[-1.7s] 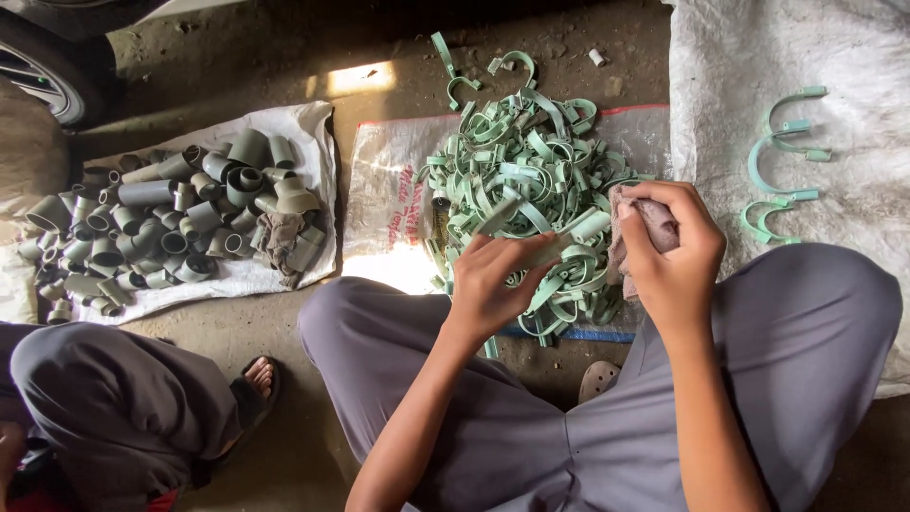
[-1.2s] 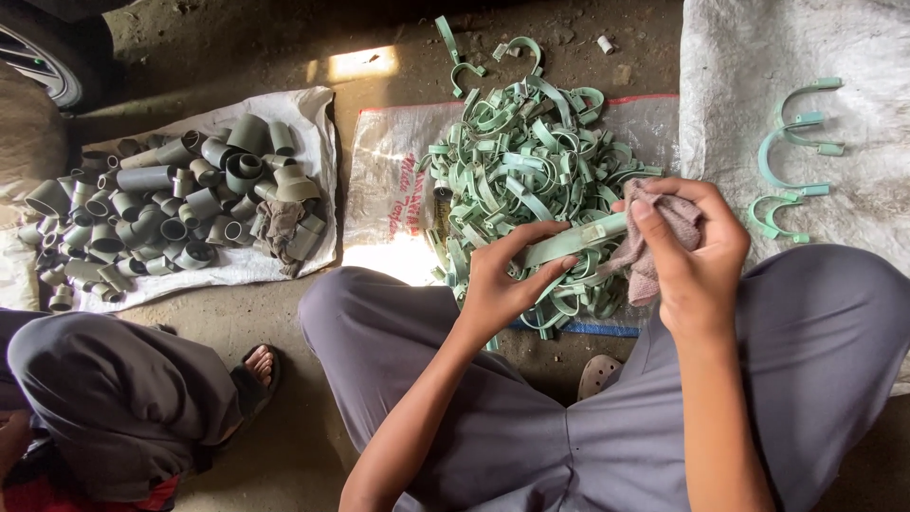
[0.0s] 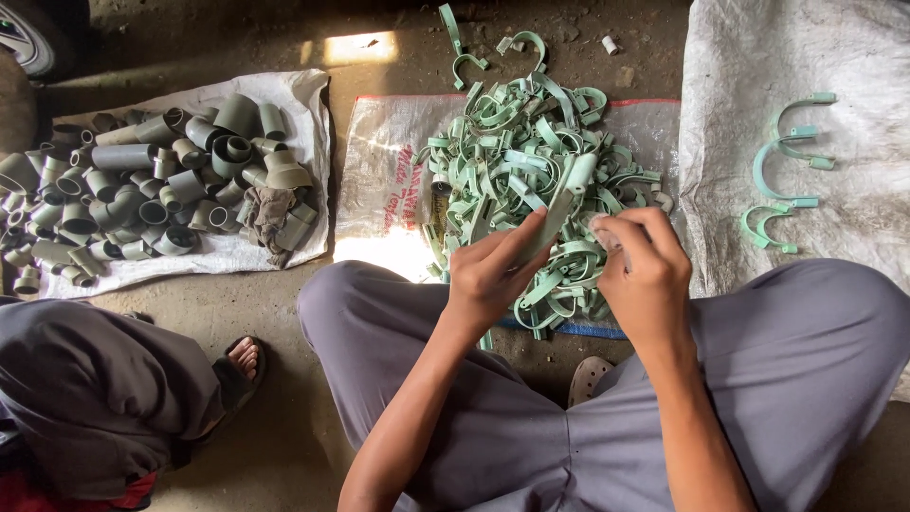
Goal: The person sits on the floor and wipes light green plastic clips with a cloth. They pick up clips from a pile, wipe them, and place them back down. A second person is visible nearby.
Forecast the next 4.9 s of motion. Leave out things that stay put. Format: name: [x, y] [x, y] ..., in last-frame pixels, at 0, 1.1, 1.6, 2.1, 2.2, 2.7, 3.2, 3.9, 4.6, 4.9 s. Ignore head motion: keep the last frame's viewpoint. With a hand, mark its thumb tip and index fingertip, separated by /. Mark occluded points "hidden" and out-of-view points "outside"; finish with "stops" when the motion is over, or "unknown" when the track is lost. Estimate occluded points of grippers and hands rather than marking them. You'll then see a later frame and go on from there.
light green plastic clip: [555, 218] [566, 229] [574, 228] [575, 228] [573, 228] [578, 226] [580, 232] [587, 242] stops
pinkish-brown cloth: [611, 242] [607, 231] [607, 231] [613, 227] [597, 245] [601, 256] [609, 251] [617, 247] [680, 234] [654, 242]
left hand: [546, 243]/[546, 220] [558, 238]/[564, 218] [569, 242]/[572, 220] [570, 238]/[573, 216] [568, 239]/[574, 217] [567, 242]/[572, 219] [575, 245]/[581, 228] [576, 246]/[585, 230] [585, 252]/[587, 223] [596, 258]/[596, 226]
right hand: [618, 224]/[598, 224] [595, 206]/[590, 202] [623, 218]/[593, 218] [619, 217]/[600, 217] [606, 237]/[582, 236] [605, 242]/[580, 241] [602, 232]/[582, 239] [613, 231]/[598, 234] [673, 202]/[680, 190] [636, 215]/[640, 208]

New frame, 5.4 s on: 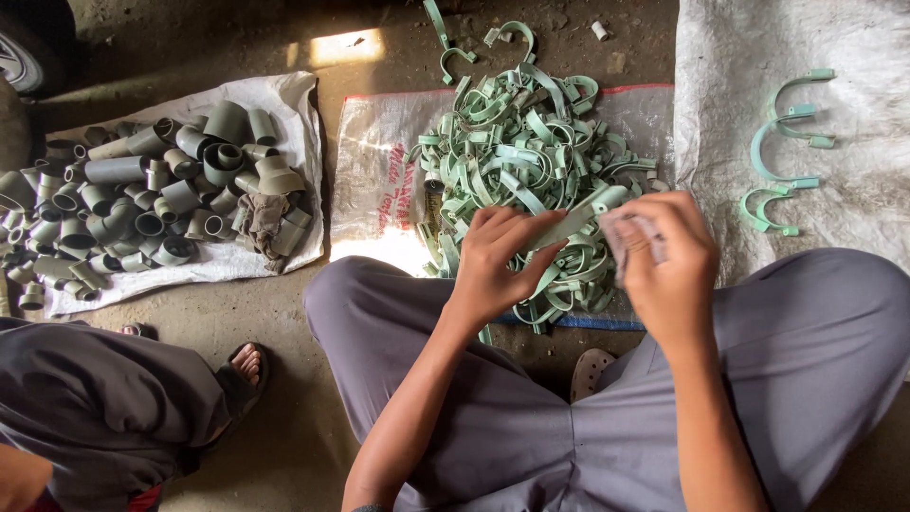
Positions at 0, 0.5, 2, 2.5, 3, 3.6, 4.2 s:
light green plastic clip: [566, 226] [537, 221] [513, 207] [523, 205] [554, 217] [534, 227] [532, 232]
pinkish-brown cloth: [633, 240] [611, 282] [563, 215] [553, 218] [579, 202] [563, 218] [551, 228]
left hand: [561, 242]/[561, 215] [550, 237]/[561, 214] [532, 259]/[508, 205] [527, 230]/[523, 206] [545, 240]/[543, 220] [535, 238]/[531, 219] [534, 243]/[531, 224]
right hand: [624, 214]/[619, 215] [592, 256]/[579, 254] [542, 202]/[539, 198] [531, 211]/[534, 205] [583, 190]/[568, 191] [572, 202]/[545, 221] [572, 214]/[534, 224]

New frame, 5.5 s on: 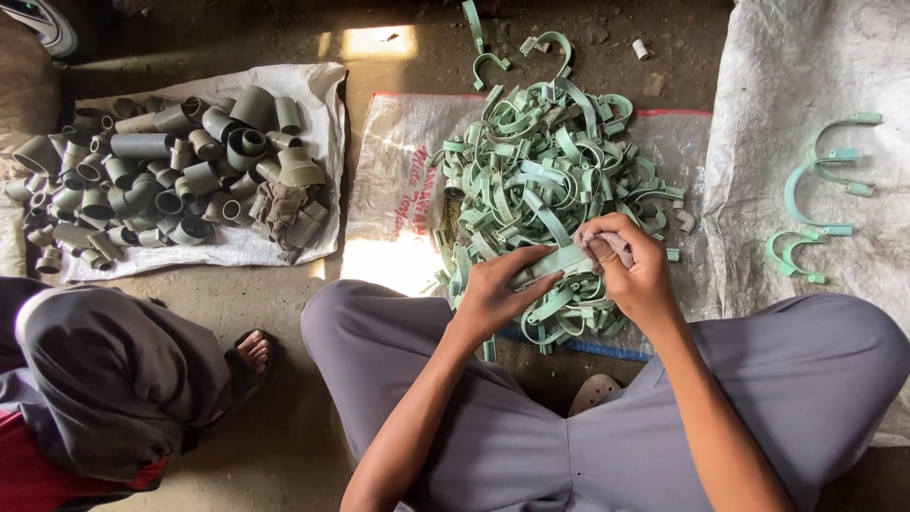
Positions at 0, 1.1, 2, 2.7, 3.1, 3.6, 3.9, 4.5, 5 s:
light green plastic clip: [559, 260] [568, 255] [557, 264] [553, 265] [553, 267] [576, 256] [582, 250] [591, 245] [589, 266]
pinkish-brown cloth: [609, 249] [610, 246] [582, 275] [586, 265] [580, 267] [632, 253] [644, 245] [664, 245] [627, 254]
left hand: [555, 277]/[553, 250] [570, 268]/[569, 241] [563, 273]/[563, 252] [563, 274]/[563, 252] [571, 277]/[569, 252] [567, 277]/[565, 250] [566, 273]/[564, 249] [566, 269]/[569, 241] [574, 285]/[577, 261]
right hand: [592, 233]/[586, 239] [596, 231]/[596, 228] [573, 259]/[559, 261] [593, 254]/[562, 262] [600, 254]/[561, 266] [644, 236]/[608, 247] [645, 225]/[620, 240] [656, 218]/[643, 216] [626, 236]/[609, 237]

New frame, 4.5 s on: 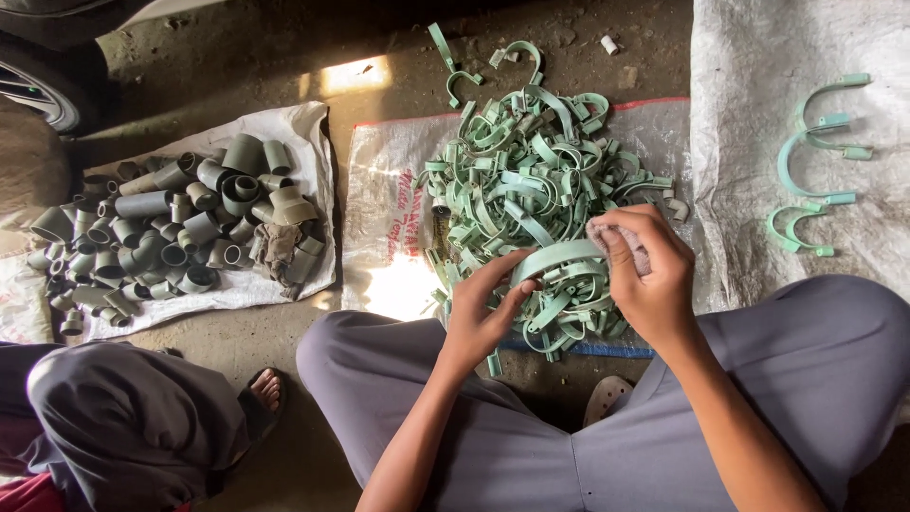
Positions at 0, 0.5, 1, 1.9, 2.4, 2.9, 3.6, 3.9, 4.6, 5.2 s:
light green plastic clip: [555, 255] [558, 275] [543, 282] [541, 276] [548, 282] [550, 279] [517, 260] [507, 247] [461, 237] [452, 232]
pinkish-brown cloth: [623, 247] [592, 260] [560, 276] [588, 276] [584, 280] [593, 276] [670, 247] [660, 252] [549, 303] [563, 288]
left hand: [534, 282]/[533, 253] [547, 295]/[545, 272] [544, 291]/[539, 273] [532, 289]/[530, 270] [550, 295]/[543, 278] [543, 296]/[536, 276] [511, 283]/[509, 256] [498, 272]/[505, 258] [458, 249]/[472, 241] [454, 249]/[461, 241]
right hand: [611, 222]/[598, 221] [590, 241]/[571, 245] [571, 265]/[543, 265] [580, 253]/[562, 257] [570, 259]/[558, 265] [575, 248]/[559, 255] [665, 210]/[666, 203] [652, 218]/[657, 206] [548, 293]/[524, 293] [554, 271]/[536, 278]

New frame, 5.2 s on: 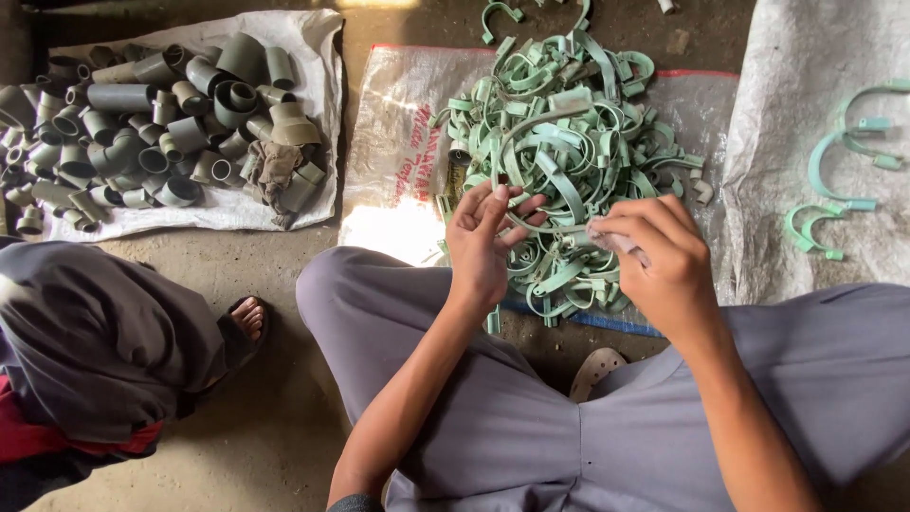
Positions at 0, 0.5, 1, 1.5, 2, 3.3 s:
light green plastic clip: [499, 169] [507, 173] [542, 205] [551, 218] [574, 225] [570, 215]
pinkish-brown cloth: [620, 245] [611, 258] [641, 256] [579, 280] [574, 269] [588, 240]
left hand: [501, 188]/[504, 182] [506, 185]/[519, 174] [533, 208]/[565, 190] [549, 207]/[571, 209] [561, 223]/[567, 249] [557, 221]/[565, 247]
right hand: [611, 226]/[593, 229] [590, 245]/[575, 241] [617, 238]/[615, 223] [557, 275]/[548, 262] [572, 249]/[557, 253] [597, 215]/[579, 213]

